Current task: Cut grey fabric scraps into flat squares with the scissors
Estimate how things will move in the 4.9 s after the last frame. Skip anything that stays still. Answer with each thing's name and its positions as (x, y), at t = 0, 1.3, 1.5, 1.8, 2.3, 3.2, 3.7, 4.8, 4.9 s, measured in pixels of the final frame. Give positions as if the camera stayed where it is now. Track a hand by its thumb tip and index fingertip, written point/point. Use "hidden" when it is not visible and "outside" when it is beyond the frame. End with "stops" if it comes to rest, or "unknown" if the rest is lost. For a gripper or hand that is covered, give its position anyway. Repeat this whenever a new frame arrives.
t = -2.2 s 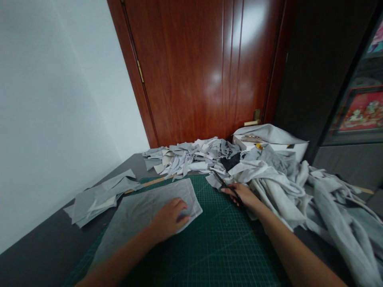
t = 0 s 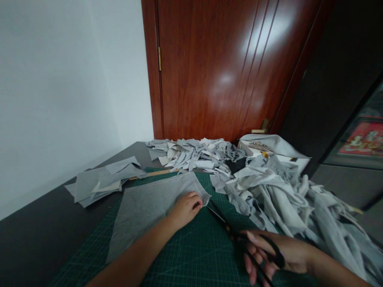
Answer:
black scissors: (238, 239) (232, 235) (233, 236) (234, 237) (234, 238) (227, 225) (226, 224) (221, 219) (220, 215)
left hand: (200, 206)/(202, 208) (203, 207)/(205, 210) (203, 208)/(205, 210) (202, 209)/(204, 209) (205, 214)/(205, 209) (202, 207)/(205, 210) stops
right hand: (245, 231)/(242, 251) (230, 228)/(237, 245) (231, 230)/(238, 247) (231, 234)/(236, 246) (230, 236)/(232, 244) (223, 217)/(227, 233) (222, 216)/(227, 230) (218, 209)/(223, 224) (216, 206)/(222, 221)

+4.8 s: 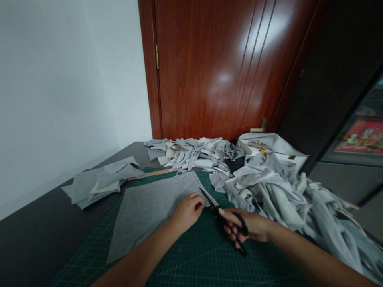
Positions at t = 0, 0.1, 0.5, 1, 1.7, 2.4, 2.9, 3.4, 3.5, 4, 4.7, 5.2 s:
black scissors: (221, 218) (220, 214) (218, 211) (221, 212) (212, 202) (213, 201) (211, 199) (208, 196) (208, 196) (209, 196) (208, 193) (216, 194)
right hand: (218, 208)/(222, 223) (216, 205)/(222, 220) (215, 203)/(219, 216) (216, 205)/(223, 218) (207, 193)/(216, 209) (206, 195)/(214, 209) (206, 190)/(215, 206) (202, 186)/(211, 202) (202, 187)/(211, 202) (203, 187)/(212, 202) (201, 183)/(209, 196) (208, 186)/(217, 198)

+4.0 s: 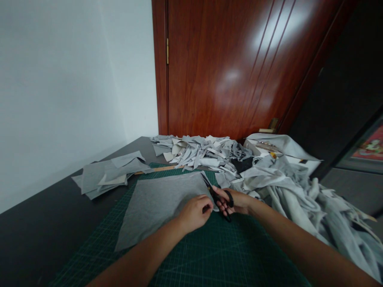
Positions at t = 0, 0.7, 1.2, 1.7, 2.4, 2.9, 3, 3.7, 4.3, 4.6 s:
black scissors: (216, 195) (214, 192) (223, 193) (237, 195) (239, 195) (237, 198) (238, 199) (242, 216) (244, 224) (238, 224)
large grey fabric square: (165, 203) (166, 203) (166, 204) (177, 206) (179, 220) (170, 208) (171, 209) (163, 197) stops
left hand: (208, 209)/(213, 212) (208, 211)/(213, 214) (208, 210)/(213, 213) (210, 231)/(216, 231) (178, 193)/(176, 186) (180, 184)/(183, 178) (185, 186)/(188, 180) (191, 194)/(191, 184) (195, 198)/(196, 193) (197, 203)/(198, 208)
right hand: (210, 185)/(219, 202) (207, 182)/(215, 195) (215, 185)/(223, 198) (237, 189)/(240, 201) (241, 189)/(242, 203) (241, 193)/(239, 207) (242, 193)/(236, 206) (251, 213)/(235, 218) (254, 225)/(236, 225) (243, 223)/(229, 221)

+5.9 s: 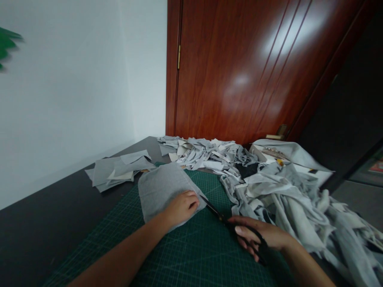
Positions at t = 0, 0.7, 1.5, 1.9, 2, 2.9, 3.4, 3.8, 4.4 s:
black scissors: (231, 226) (229, 226) (230, 225) (225, 219) (223, 217) (223, 216) (224, 217) (225, 218) (216, 209)
right hand: (234, 227)/(225, 224) (230, 228)/(225, 230) (231, 227)/(225, 229) (223, 217)/(223, 226) (222, 215)/(221, 225) (221, 216)/(222, 222) (223, 219)/(223, 221) (225, 214)/(226, 225) (213, 202)/(218, 215)

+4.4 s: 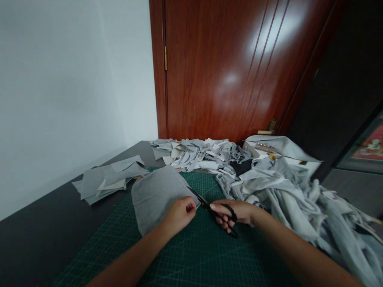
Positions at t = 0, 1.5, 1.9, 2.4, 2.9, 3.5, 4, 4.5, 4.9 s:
black scissors: (212, 210) (221, 221) (213, 212) (213, 213) (217, 215) (223, 222) stops
large grey fabric square: (160, 199) (166, 205) (165, 205) (165, 206) (165, 212) (173, 226) stops
left hand: (192, 211)/(196, 213) (198, 217)/(201, 219) (198, 219)/(202, 220) (198, 219)/(202, 221) (201, 221)/(204, 222) (211, 240)/(215, 239) stops
right hand: (209, 205)/(215, 216) (223, 218)/(226, 228) (211, 207)/(217, 218) (210, 211)/(217, 218) (215, 212)/(221, 220) (223, 219)/(226, 228) (218, 214)/(225, 229) (217, 217)/(224, 229) (218, 221)/(224, 228)

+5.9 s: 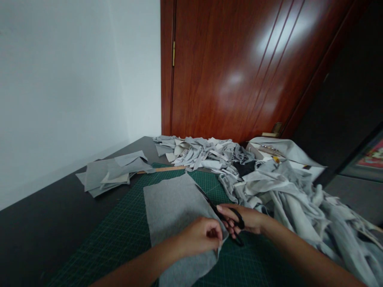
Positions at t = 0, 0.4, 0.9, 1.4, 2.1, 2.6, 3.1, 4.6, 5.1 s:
black scissors: (219, 213) (219, 213) (225, 220) (223, 217) (216, 209) (217, 210) (213, 206) (209, 201) (207, 199)
large grey fabric square: (181, 225) (181, 225) (185, 227) (186, 229) stops
left hand: (218, 247)/(222, 246) (217, 246)/(222, 247) (224, 243)/(223, 243) (197, 206)/(192, 193) stops
right hand: (217, 206)/(223, 219) (216, 208)/(222, 221) (223, 216)/(228, 225) (221, 211)/(226, 224) (211, 204)/(218, 216) (213, 206)/(220, 216) (210, 200)/(216, 212) (203, 195)/(210, 206) (202, 193)/(211, 205)

